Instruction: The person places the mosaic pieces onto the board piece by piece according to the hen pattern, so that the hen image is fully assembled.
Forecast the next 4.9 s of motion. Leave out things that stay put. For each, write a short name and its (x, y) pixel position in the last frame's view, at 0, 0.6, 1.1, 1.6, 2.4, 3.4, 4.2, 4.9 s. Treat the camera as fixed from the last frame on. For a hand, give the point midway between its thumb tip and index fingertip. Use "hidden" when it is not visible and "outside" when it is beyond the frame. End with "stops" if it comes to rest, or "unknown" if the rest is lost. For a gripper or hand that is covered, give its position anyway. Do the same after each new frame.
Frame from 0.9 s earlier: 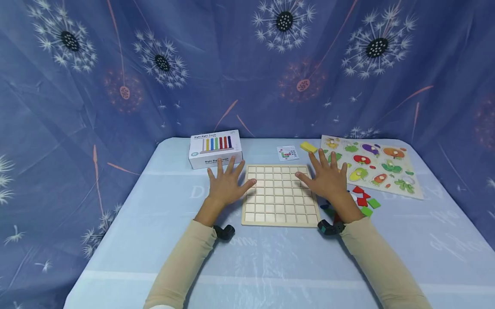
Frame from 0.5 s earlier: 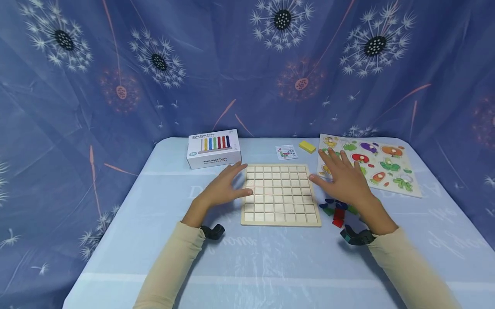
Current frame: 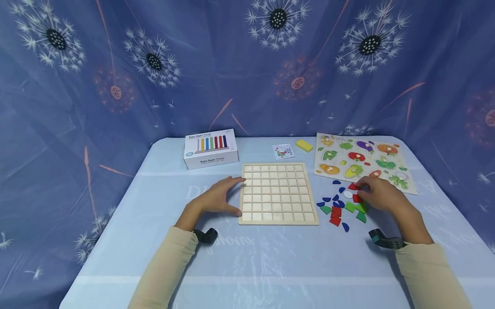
red triangle mosaic piece: (360, 192) (360, 192) (360, 192) (359, 192) (362, 191) (362, 191) (349, 182) (285, 164)
right hand: (359, 191) (363, 195) (363, 195) (363, 196) (368, 194) (368, 194) (352, 186) (287, 167)

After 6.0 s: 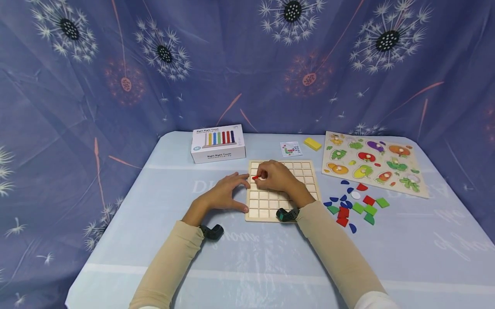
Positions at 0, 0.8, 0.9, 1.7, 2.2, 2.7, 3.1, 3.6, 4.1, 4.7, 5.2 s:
red quarter-circle mosaic piece: (362, 187) (362, 187) (362, 187) (362, 187) (361, 187) (360, 186) (362, 189) (358, 191) (358, 190) (360, 188) (351, 180)
right hand: (258, 180) (259, 180) (259, 180) (273, 179) (354, 183) (362, 189) (368, 192) (365, 195) (362, 192) (364, 191) (356, 183)

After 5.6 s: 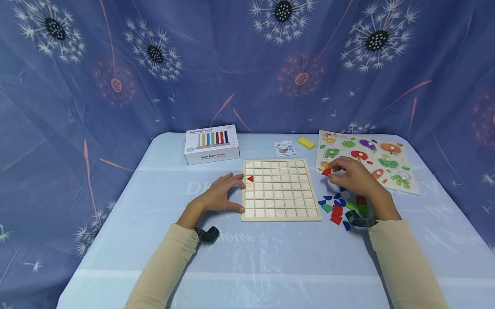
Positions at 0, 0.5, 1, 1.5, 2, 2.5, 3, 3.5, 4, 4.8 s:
red quarter-circle mosaic piece: (326, 172) (286, 159) (260, 170) stops
right hand: (331, 174) (288, 162) (262, 172) (262, 172) (262, 172) (261, 173) (261, 173) (263, 170) (304, 179) (348, 197)

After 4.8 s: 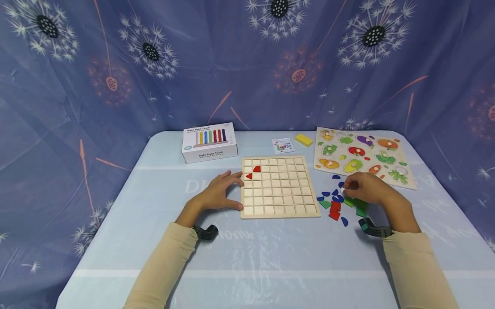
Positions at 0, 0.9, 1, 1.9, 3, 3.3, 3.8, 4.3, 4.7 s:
white round eye mosaic piece: (345, 191) (345, 191) (346, 189) (349, 185) (350, 182) (345, 180) (320, 174) (286, 169) (260, 171)
right hand: (346, 193) (347, 194) (347, 194) (352, 185) (351, 185) (347, 184) (322, 176) (287, 172) (261, 174)

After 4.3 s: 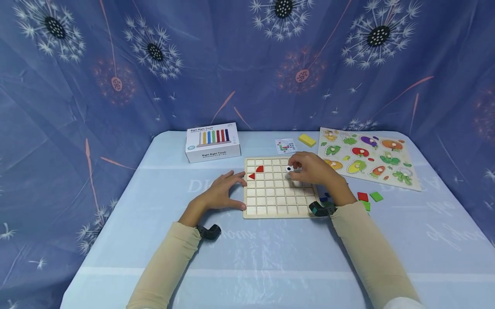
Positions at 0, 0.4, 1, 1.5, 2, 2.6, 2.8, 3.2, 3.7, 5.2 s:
white round eye mosaic piece: (289, 169) (262, 171) (260, 175) stops
right hand: (290, 172) (264, 174) (261, 177) (261, 177) (261, 177) (269, 174) (294, 176) (371, 193) (380, 197) (381, 193)

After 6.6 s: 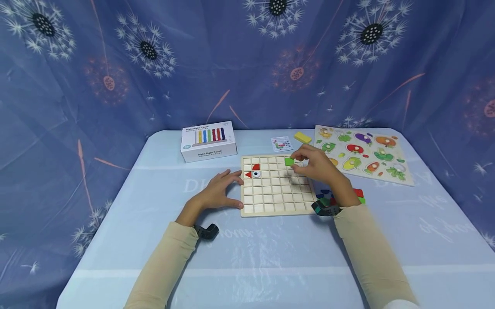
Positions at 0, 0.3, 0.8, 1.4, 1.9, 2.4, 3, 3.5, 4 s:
light green square mosaic piece: (289, 161) (268, 171) (259, 181) stops
right hand: (293, 164) (270, 174) (260, 182) (259, 182) (259, 183) (259, 183) (259, 183) (279, 183) (336, 197)

